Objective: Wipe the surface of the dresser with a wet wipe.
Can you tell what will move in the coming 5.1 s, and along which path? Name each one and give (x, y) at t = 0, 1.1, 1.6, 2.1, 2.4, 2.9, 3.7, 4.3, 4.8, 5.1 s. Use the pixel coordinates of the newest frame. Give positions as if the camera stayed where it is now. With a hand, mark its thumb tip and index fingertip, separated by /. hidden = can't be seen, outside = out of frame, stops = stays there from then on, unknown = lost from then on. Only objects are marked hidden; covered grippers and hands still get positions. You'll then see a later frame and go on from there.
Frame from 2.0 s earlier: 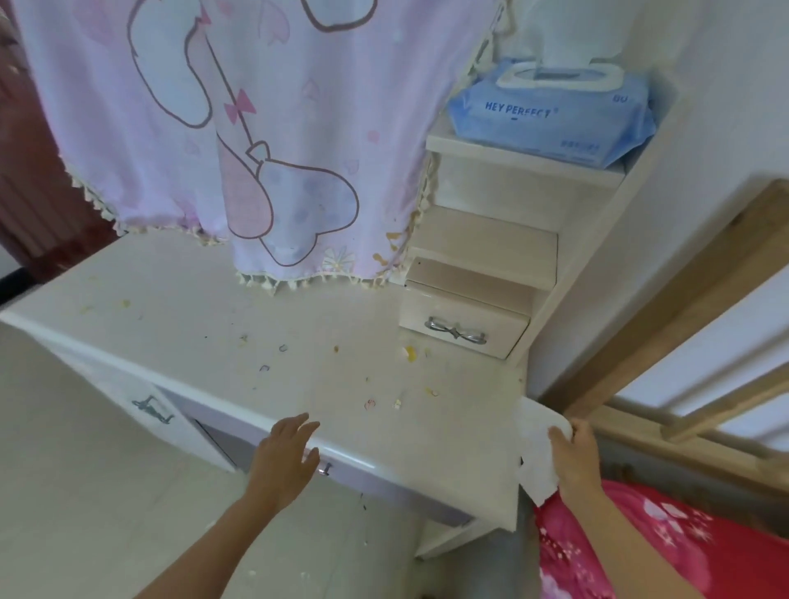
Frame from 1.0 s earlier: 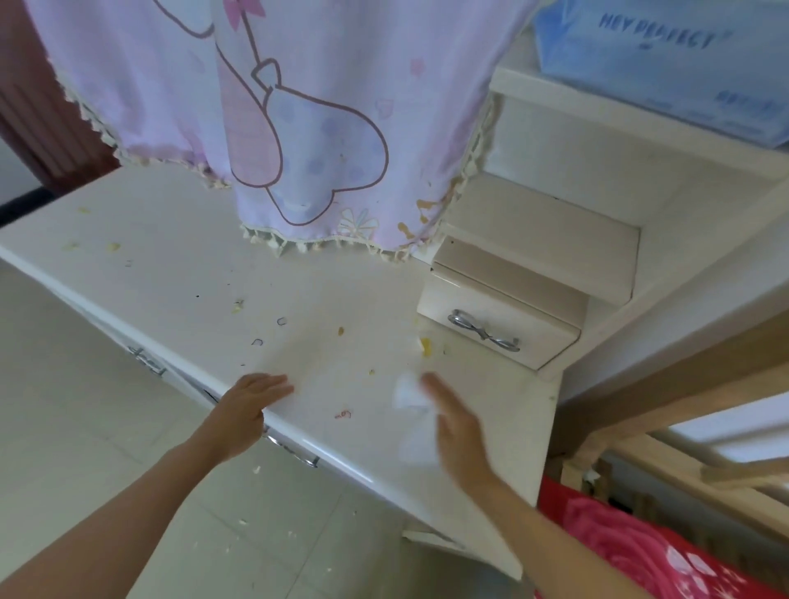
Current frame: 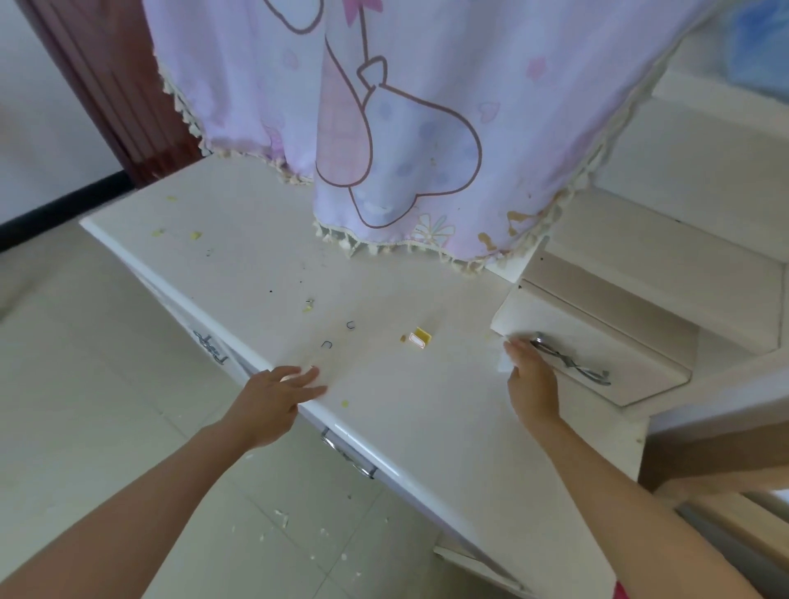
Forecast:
white wet wipe: (505, 358) (334, 395) (435, 340) (324, 381) (434, 318) (290, 338) (418, 272) (296, 371) (346, 258) (197, 283)
left hand: (282, 408)/(324, 389) (254, 348)/(258, 315) (262, 348)/(260, 314) (238, 339)/(264, 315) (248, 334)/(265, 310) (246, 332)/(261, 311) (247, 328)/(259, 306) (225, 316)/(233, 302) (162, 278)/(166, 257) (120, 277)/(137, 271)
right hand: (522, 373)/(506, 347) (365, 403)/(325, 386) (454, 334)/(441, 309) (355, 371)/(327, 341) (453, 307)/(445, 282) (304, 331)/(280, 306) (422, 286)/(424, 274) (320, 342)/(292, 325) (357, 274)/(345, 256) (206, 312)/(187, 296)

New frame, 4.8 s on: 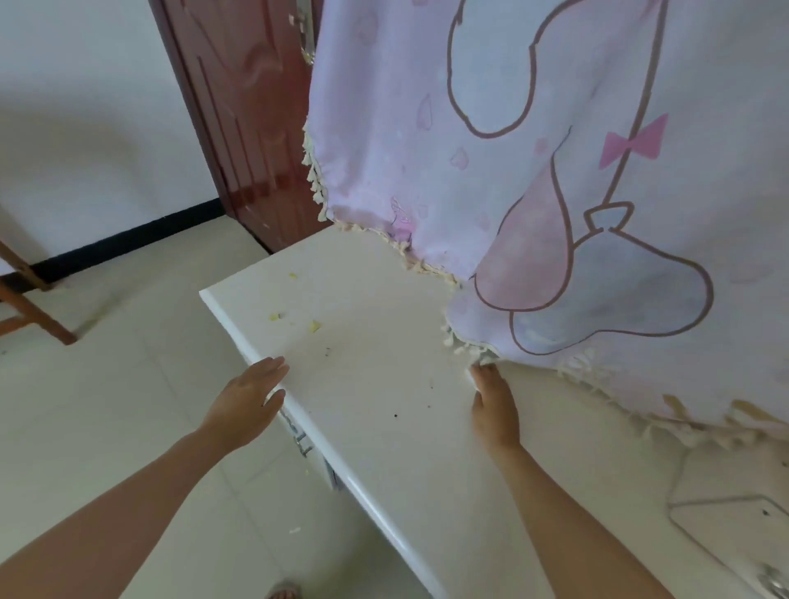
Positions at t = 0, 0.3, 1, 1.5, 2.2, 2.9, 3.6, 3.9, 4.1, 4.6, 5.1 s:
white wet wipe: (475, 375) (316, 393) (431, 357) (288, 375) (249, 344) (248, 336) (321, 234) (185, 280) (220, 266) (299, 235) (369, 306)
left hand: (280, 383)/(285, 354) (234, 369)/(249, 358) (208, 324)/(228, 305) (235, 288)/(236, 262) (228, 282)/(239, 263) (225, 289)/(236, 265) (159, 253)/(167, 249) (133, 237)/(137, 234) (143, 239)/(148, 233) (214, 268)/(209, 262) (330, 273)/(331, 276)
right hand: (488, 399)/(472, 371) (323, 435)/(303, 407) (426, 383)/(427, 363) (319, 371)/(295, 346) (277, 348)/(254, 322) (267, 362)/(250, 343) (331, 254)/(324, 233) (202, 295)/(182, 283) (246, 260)/(230, 242) (285, 256)/(303, 255) (415, 357)/(451, 392)

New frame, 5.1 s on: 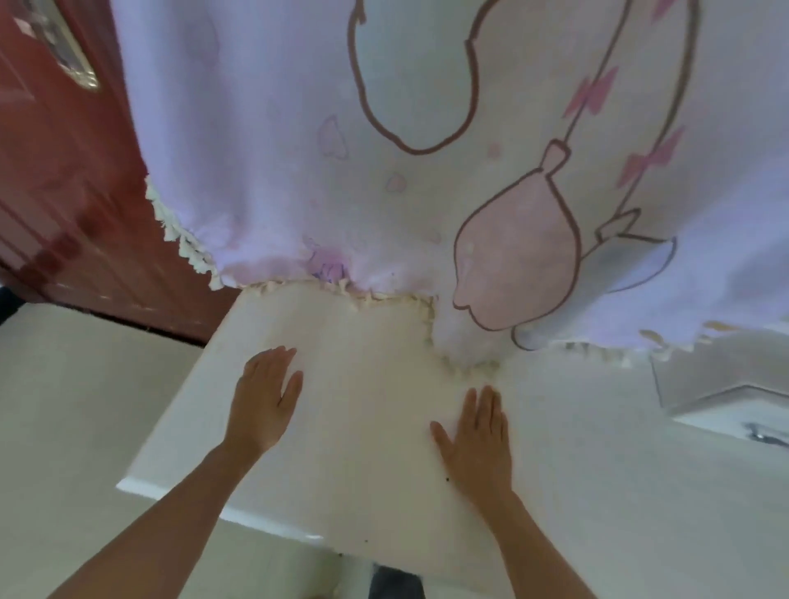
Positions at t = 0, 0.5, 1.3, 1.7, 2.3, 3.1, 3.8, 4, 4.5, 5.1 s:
white wet wipe: (362, 383) (541, 447) (644, 454) (692, 457) outside (476, 522) (136, 479) (126, 482) (74, 582) outside
left hand: (298, 372)/(288, 364) (433, 366)/(439, 328) (487, 318)/(496, 293) (492, 356)/(491, 315) (576, 470)/(548, 450) (326, 510)/(301, 501) outside outside outside unknown
right hand: (436, 409)/(470, 413) (490, 479)/(532, 435) (453, 396)/(478, 356) (653, 482)/(668, 454) outside (419, 560)/(456, 510) (164, 491)/(128, 443) (179, 505)/(136, 489) (296, 536)/(327, 556) outside

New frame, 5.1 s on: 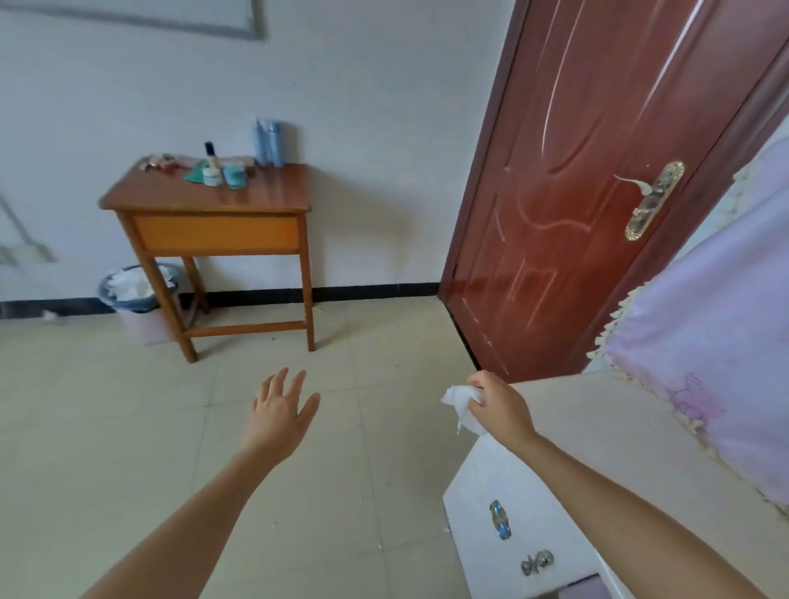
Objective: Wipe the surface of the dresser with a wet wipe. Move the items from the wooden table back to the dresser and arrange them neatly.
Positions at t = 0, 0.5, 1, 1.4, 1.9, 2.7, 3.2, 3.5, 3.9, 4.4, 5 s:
white wet wipe: (464, 405) (260, 419) (29, 490) outside outside (45, 283) (105, 261) (128, 237) (153, 264) (150, 289) (150, 289)
left hand: (314, 390)/(300, 364) outside outside outside outside outside outside outside outside (15, 177)/(22, 179) outside/(14, 142)
right hand: (476, 397)/(469, 382) (131, 482)/(141, 462) outside outside outside outside outside outside (52, 182)/(49, 184) (90, 183)/(98, 185) (65, 147)/(77, 146)

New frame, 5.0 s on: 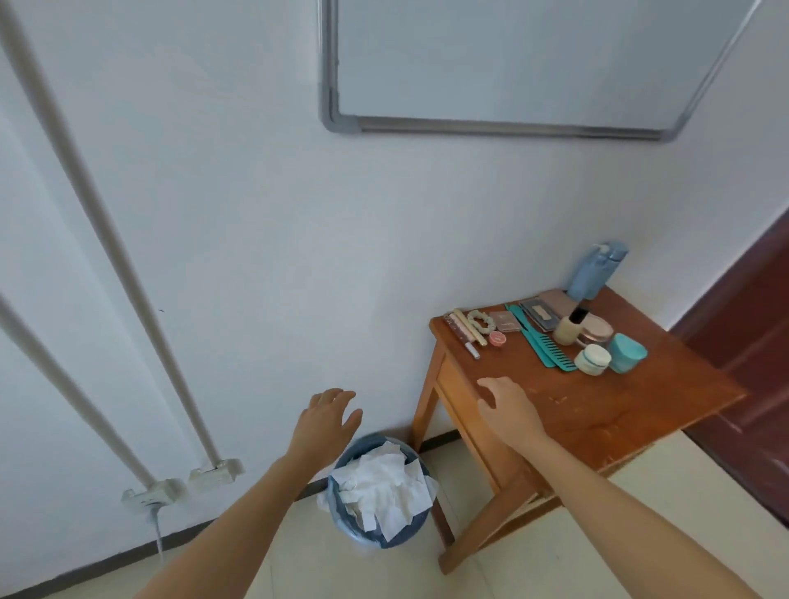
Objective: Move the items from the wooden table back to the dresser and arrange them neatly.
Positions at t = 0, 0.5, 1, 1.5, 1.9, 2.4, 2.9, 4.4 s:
brown and pink makeup sticks: (461, 333) (461, 333) (461, 333) (461, 333) (461, 333) (461, 333) (459, 322) (541, 340)
gold makeup tube with scrunchie: (472, 326) (472, 326) (472, 326) (472, 326) (472, 326) (463, 320) (484, 306) (589, 355)
left hand: (357, 404)/(352, 383) (482, 375)/(473, 351) (573, 387)/(553, 369) (499, 373)/(480, 367) (466, 348)/(451, 345) (455, 348)/(439, 345) (468, 324)/(450, 315) (548, 348)/(550, 347)
right hand: (481, 394)/(477, 378) (595, 400)/(594, 373) (657, 401)/(644, 378) (548, 370)/(538, 356) (493, 329)/(488, 321) (464, 326)/(458, 307) (487, 311)/(482, 296) (588, 362)/(592, 346)

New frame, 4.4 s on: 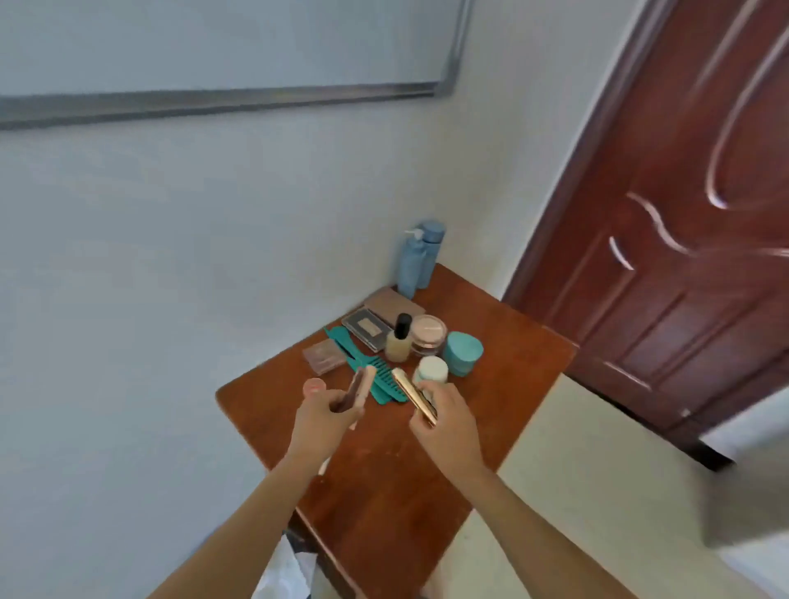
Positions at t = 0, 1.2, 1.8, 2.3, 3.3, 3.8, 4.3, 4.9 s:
brown and pink makeup sticks: (353, 398) outside outside outside outside outside outside outside
gold makeup tube with scrunchie: (415, 395) hidden outside outside outside outside outside outside
left hand: (363, 407)/(362, 408) outside outside outside outside outside outside outside

